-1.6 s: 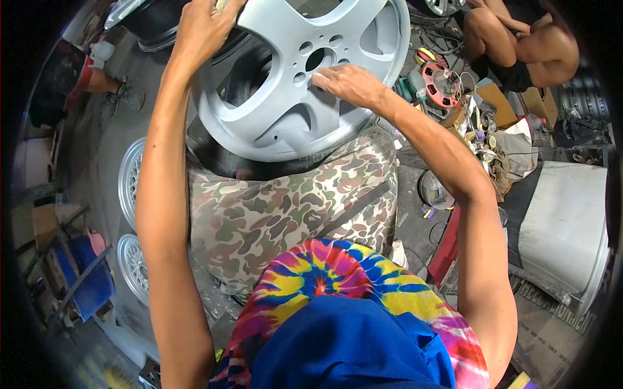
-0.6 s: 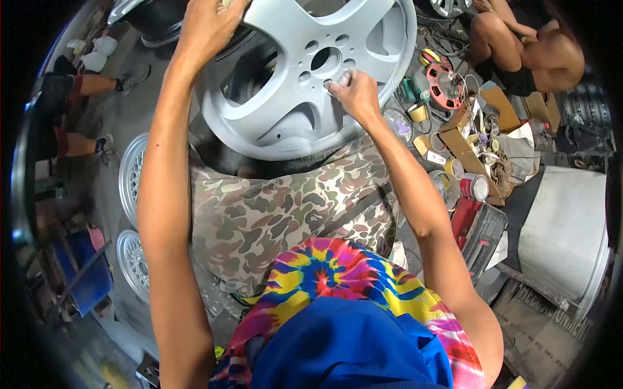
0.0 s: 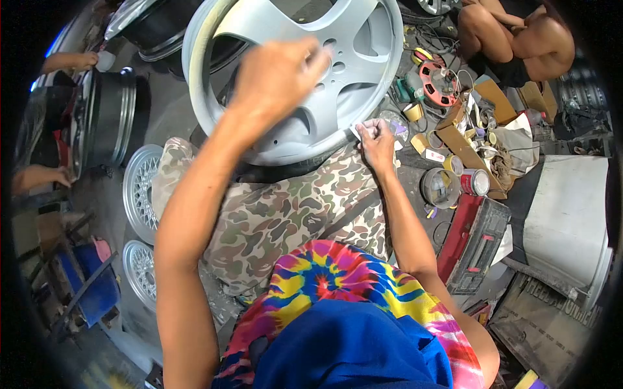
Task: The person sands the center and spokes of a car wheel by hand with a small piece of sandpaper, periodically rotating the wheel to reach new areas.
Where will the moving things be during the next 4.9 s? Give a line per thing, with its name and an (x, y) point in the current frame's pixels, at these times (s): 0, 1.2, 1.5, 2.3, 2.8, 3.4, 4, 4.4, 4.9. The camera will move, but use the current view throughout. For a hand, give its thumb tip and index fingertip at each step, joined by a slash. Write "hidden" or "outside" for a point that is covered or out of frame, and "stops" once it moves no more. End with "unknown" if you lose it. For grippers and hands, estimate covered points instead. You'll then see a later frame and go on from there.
light grey five-spoke car wheel: (310, 70) (299, 66) (288, 65) stops
small piece of sandpaper: (356, 131) (334, 100) (319, 95) (319, 94) (296, 90) (295, 87) (295, 84) (294, 90) (296, 83)
left hand: (325, 55)/(313, 48) (313, 5)/(304, 3) outside (230, 9)/(223, 18) (232, 11)/(225, 8) (231, 8)/(218, 20) (231, 12)/(219, 23) (233, 9)/(225, 12) (234, 6)/(225, 14)
right hand: (359, 122)/(364, 125) (335, 102)/(333, 96) (323, 98)/(320, 90) (319, 94)/(319, 92) (297, 92)/(294, 87) (295, 85)/(288, 96) (294, 82)/(290, 97) (297, 85)/(295, 92) (307, 91)/(310, 88)

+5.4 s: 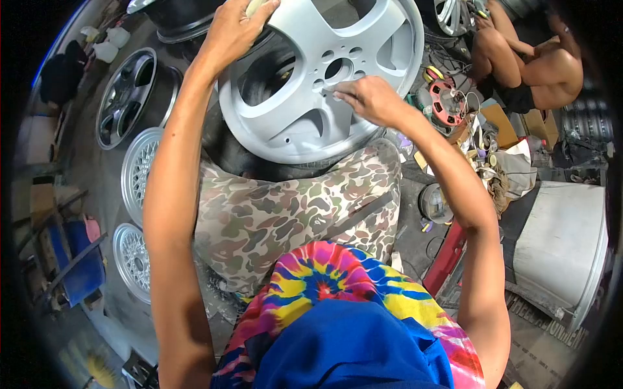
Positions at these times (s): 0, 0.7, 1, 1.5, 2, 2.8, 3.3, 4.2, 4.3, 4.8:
small piece of sandpaper: (328, 90) (318, 84) (317, 84) (319, 85) (317, 85) (328, 63) stops
left hand: (275, 2)/(268, 4) outside outside/(266, 5) (275, 4)/(260, 15) (276, 0)/(262, 5) (276, 3)/(264, 8) (271, 4)/(260, 9) (277, 1)/(262, 10) (276, 2)/(262, 11) (278, 4)/(270, 5)
right hand: (339, 97)/(330, 89) (341, 86)/(311, 75) (339, 85)/(310, 77) (320, 87)/(309, 87) (320, 90)/(321, 87) (328, 60)/(319, 69) (334, 52)/(323, 57) (342, 65)/(338, 60) (333, 65)/(328, 60) (331, 55)/(334, 60)

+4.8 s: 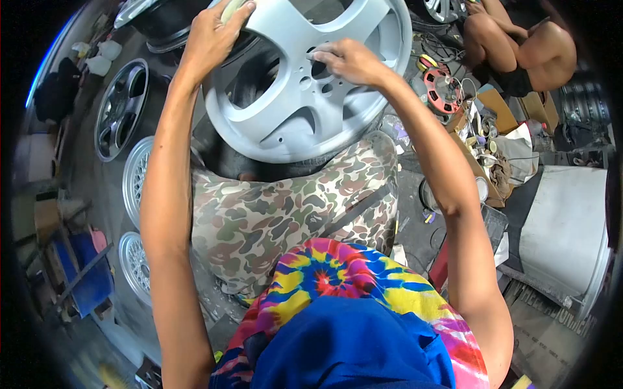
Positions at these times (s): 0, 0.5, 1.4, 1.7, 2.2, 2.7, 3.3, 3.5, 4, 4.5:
small piece of sandpaper: (313, 54) (315, 56) (313, 53) (313, 53) (315, 58) (312, 56) (313, 53) (318, 70) (350, 112) (324, 124)
left hand: (252, 6)/(245, 9) (249, 6)/(236, 19) (247, 10)/(234, 19) (251, 6)/(246, 3) (249, 6)/(241, 13) (251, 2)/(239, 13) (251, 5)/(238, 16) (246, 9)/(237, 14) (237, 87)/(227, 109) (248, 0)/(226, 10)
right hand: (314, 50)/(318, 55) (325, 62)/(326, 58) (324, 61)/(321, 54) (325, 63)/(316, 55) (329, 63)/(316, 54) (316, 48)/(306, 55) (323, 64)/(319, 53) (329, 62)/(328, 75) (350, 106)/(348, 110) (322, 117)/(313, 118)

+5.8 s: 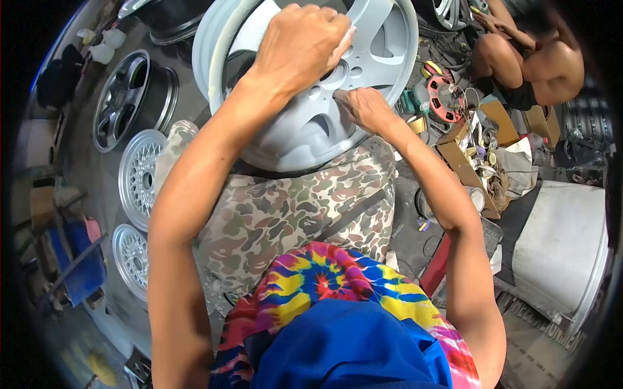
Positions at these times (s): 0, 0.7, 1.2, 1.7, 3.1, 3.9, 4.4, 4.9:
left hand: (344, 35)/(335, 31) outside outside outside outside outside outside outside
right hand: (346, 102)/(335, 91) (340, 98)/(333, 107) (337, 101)/(335, 99) (340, 99)/(331, 103) (342, 90)/(342, 95) (340, 93)/(347, 103) (337, 94)/(346, 111) (339, 90)/(350, 92)

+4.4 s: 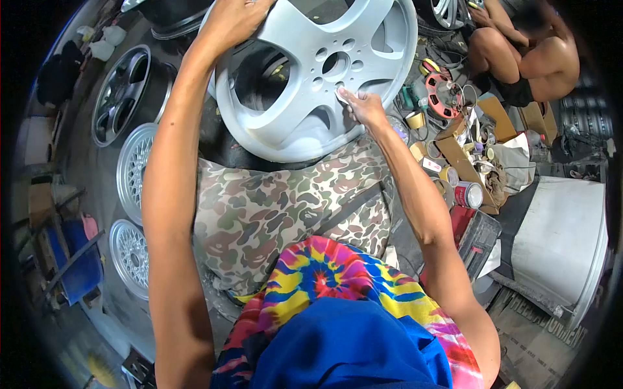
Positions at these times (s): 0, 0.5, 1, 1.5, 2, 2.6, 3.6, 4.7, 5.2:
light grey five-spoke car wheel: (315, 61) (314, 63) (315, 62) (316, 63) (316, 60) (311, 53) (321, 47) stops
small piece of sandpaper: (342, 95) (341, 86) (356, 73) (358, 66) (357, 127) (357, 119) (351, 67) (354, 69) (352, 72)
left hand: outside outside outside outside (340, 6)/outside (361, 88)/(356, 77) (301, 28)/(300, 19) outside outside
right hand: (337, 86)/(346, 104) (339, 83)/(350, 85) (355, 64)/(361, 80) (360, 65)/(369, 72) (359, 118)/(359, 124) (362, 117)/(359, 116) (352, 69)/(353, 65) (353, 66)/(350, 76) (356, 75)/(353, 68)

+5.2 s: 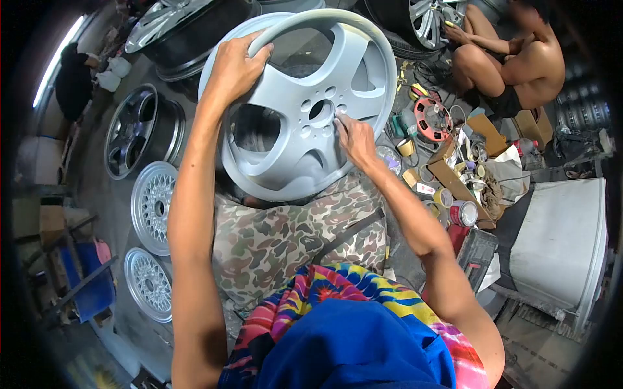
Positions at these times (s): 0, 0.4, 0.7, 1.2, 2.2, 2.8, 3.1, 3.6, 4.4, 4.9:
small piece of sandpaper: (339, 114) (342, 115) (341, 117) (341, 111) hidden hidden hidden (342, 135) (332, 127) (332, 126)
left hand: (271, 44)/(267, 32) (270, 45)/(271, 31) (268, 43)/(269, 29) (271, 42)/(268, 28) (203, 100)/(219, 114) (231, 33)/(231, 55) (231, 39)/(220, 58) (227, 40)/(218, 59) (223, 41)/(217, 61) (220, 43)/(217, 67)
right hand: (342, 117)/(340, 110) (347, 119)/(340, 112) (338, 115)/(338, 116) (342, 107)/(334, 108) (353, 138)/(347, 136) (323, 158)/(316, 154) (322, 168)/(316, 174) (350, 143)/(345, 130) (347, 134)/(335, 122) (342, 133)/(338, 127)

